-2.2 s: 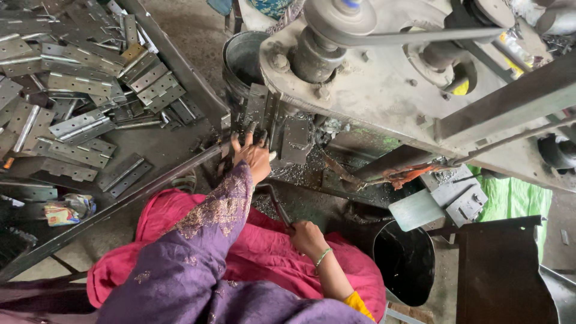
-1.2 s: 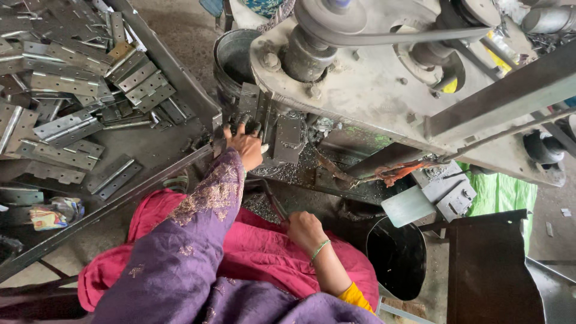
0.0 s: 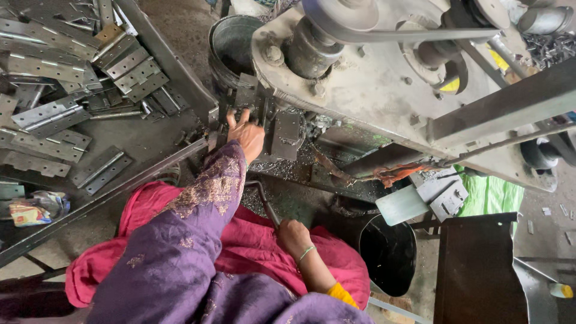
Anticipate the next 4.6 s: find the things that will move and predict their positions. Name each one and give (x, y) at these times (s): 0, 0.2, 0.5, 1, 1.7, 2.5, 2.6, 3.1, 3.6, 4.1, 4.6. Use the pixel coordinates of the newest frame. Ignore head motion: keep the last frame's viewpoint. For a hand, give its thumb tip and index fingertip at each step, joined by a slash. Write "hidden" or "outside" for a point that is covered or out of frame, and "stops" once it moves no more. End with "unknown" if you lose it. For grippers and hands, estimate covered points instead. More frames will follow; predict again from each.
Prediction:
steel butt hinge: (253, 115) (254, 115) (254, 113) (255, 105) (255, 109) (238, 144) (240, 154) (242, 158) (240, 166) (258, 147) (256, 149)
left hand: (255, 135)/(257, 139) (255, 135)/(257, 138) (254, 133)/(259, 132) (257, 124)/(260, 128) (257, 131)/(260, 131) (244, 165)/(254, 150) (243, 173)/(252, 164) (239, 156)/(238, 150) (236, 176)/(239, 162) (266, 155)/(256, 154) (257, 159)/(257, 159)

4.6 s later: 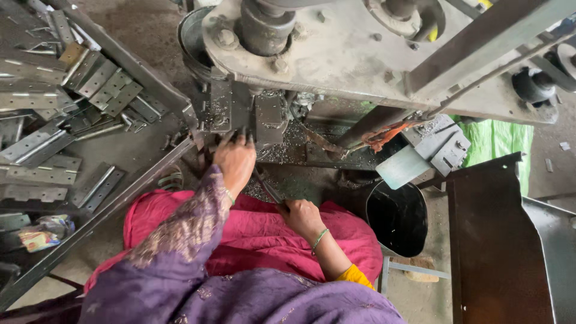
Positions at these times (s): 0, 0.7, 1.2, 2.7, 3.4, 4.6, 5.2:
steel butt hinge: (241, 140) (234, 134) (233, 126) (233, 93) hidden hidden hidden
left hand: (244, 148)/(244, 148) (240, 144)/(240, 145) (240, 144)/(242, 151) (240, 113)/(239, 116) (125, 178)/(98, 145) (101, 185)/(89, 171) (117, 185)/(68, 161)
right hand: (278, 206)/(288, 210) (279, 194)/(284, 188) (279, 209)/(288, 206) (277, 215)/(284, 212) (279, 198)/(291, 199) (276, 205)/(286, 198) (276, 206)/(284, 200)

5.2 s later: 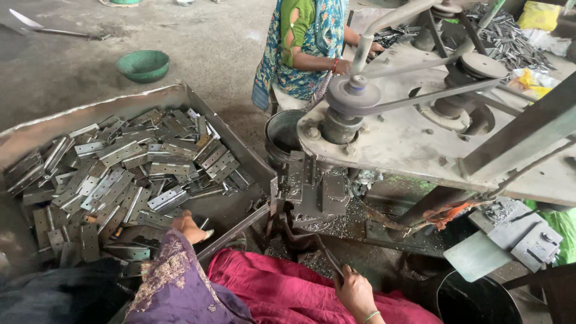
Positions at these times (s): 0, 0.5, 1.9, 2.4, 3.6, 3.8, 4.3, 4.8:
shiny steel butt hinge: (168, 200) (168, 200) (168, 200) (176, 199) (232, 214) (286, 252) (294, 270) (317, 279)
left hand: (212, 235)/(185, 212) (206, 232)/(199, 220) (180, 220)/(159, 195) (166, 198)/(162, 193) (229, 227)/(225, 217) (285, 252)/(280, 247) (295, 281)/(296, 270) (313, 294)/(319, 280)
right hand: (337, 275)/(345, 270) (336, 275)/(344, 273) (337, 273)/(347, 270) (329, 262)/(335, 259) (331, 266)/(342, 258) (334, 270)/(344, 259) (337, 276)/(345, 259) (322, 302)/(322, 288)

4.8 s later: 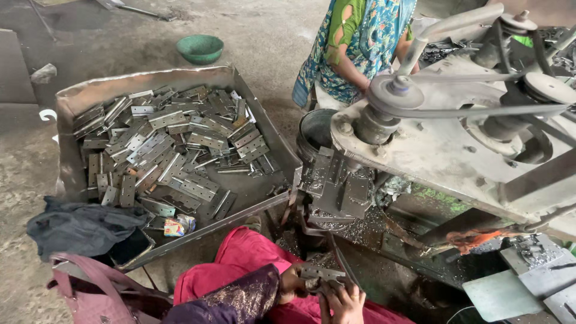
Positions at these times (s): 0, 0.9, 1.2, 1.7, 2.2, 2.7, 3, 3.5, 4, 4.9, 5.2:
shiny steel butt hinge: (321, 275) (321, 280) (318, 278) (313, 257) (319, 199) (329, 203) (326, 209) (332, 210) (327, 204) (325, 194) (323, 193)
bent metal lever handle: (341, 259) (341, 259) (341, 259) (341, 259) (339, 256) (342, 258) (342, 262) (341, 262) (339, 255) (339, 237) (335, 255)
left hand: (314, 287)/(323, 276) (309, 291)/(321, 277) (308, 294)/(326, 276) (305, 260)/(308, 257) (311, 211)/(319, 200) (331, 218)/(329, 215) (330, 223)/(324, 229) (330, 226)/(335, 219) (323, 233)/(338, 207) (327, 206)/(326, 214) (327, 207)/(327, 214)
right hand: (322, 296)/(325, 283) (313, 300)/(313, 293) (308, 301)/(313, 294) (334, 273)/(339, 265) (340, 277)/(348, 267) (340, 277)/(348, 263) (340, 277)/(348, 263) (340, 277)/(349, 259) (340, 276)/(348, 259) (343, 248)/(356, 251) (342, 281)/(345, 271)

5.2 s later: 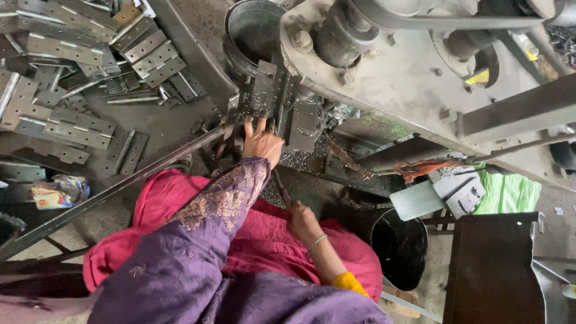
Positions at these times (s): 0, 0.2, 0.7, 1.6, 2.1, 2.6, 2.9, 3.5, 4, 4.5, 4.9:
shiny steel butt hinge: (267, 127) (267, 126) (268, 115) (273, 92) (274, 97) (270, 118) (262, 135) (250, 136) (270, 167) (276, 134) (267, 132)
left hand: (273, 143)/(273, 151) (280, 145)/(272, 150) (268, 139)/(279, 129) (271, 115)/(276, 112) (273, 118)/(277, 118) (269, 141)/(270, 141) (261, 165)/(273, 135) (250, 150)/(249, 140) (272, 167)/(271, 158) (274, 167)/(275, 159) (270, 162)/(270, 138)

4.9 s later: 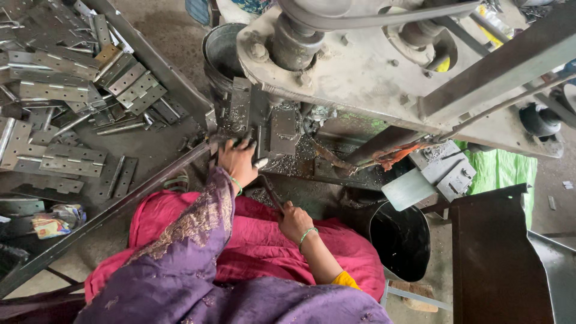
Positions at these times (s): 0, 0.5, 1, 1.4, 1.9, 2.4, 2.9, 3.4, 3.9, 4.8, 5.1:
shiny steel butt hinge: (248, 141) (249, 138) (251, 132) (250, 133) (252, 122) (250, 109) (252, 105) (253, 108) hidden hidden hidden
bent metal lever handle: (272, 194) (271, 183) (273, 188) (274, 205) (273, 204) (272, 201) (273, 200) (274, 200) (274, 204) (280, 198) (276, 197)
left hand: (254, 169)/(252, 147) (249, 160)/(251, 163) (255, 155)/(254, 161) (251, 159)/(253, 157) (250, 147)/(255, 146) (250, 133)/(252, 134) (253, 128)/(253, 131) (254, 127)/(255, 128) (253, 154)/(259, 129) (96, 158)/(27, 141) (93, 168)/(27, 147)
right hand: (278, 215)/(288, 209) (277, 200)/(290, 192) (280, 205)/(292, 198) (281, 226)/(284, 215) (282, 227)/(284, 217) (284, 227)/(286, 216) (286, 219)/(289, 209) (285, 221)/(289, 213) (282, 224)/(286, 215) (287, 216)/(292, 208) (285, 216)/(291, 209)

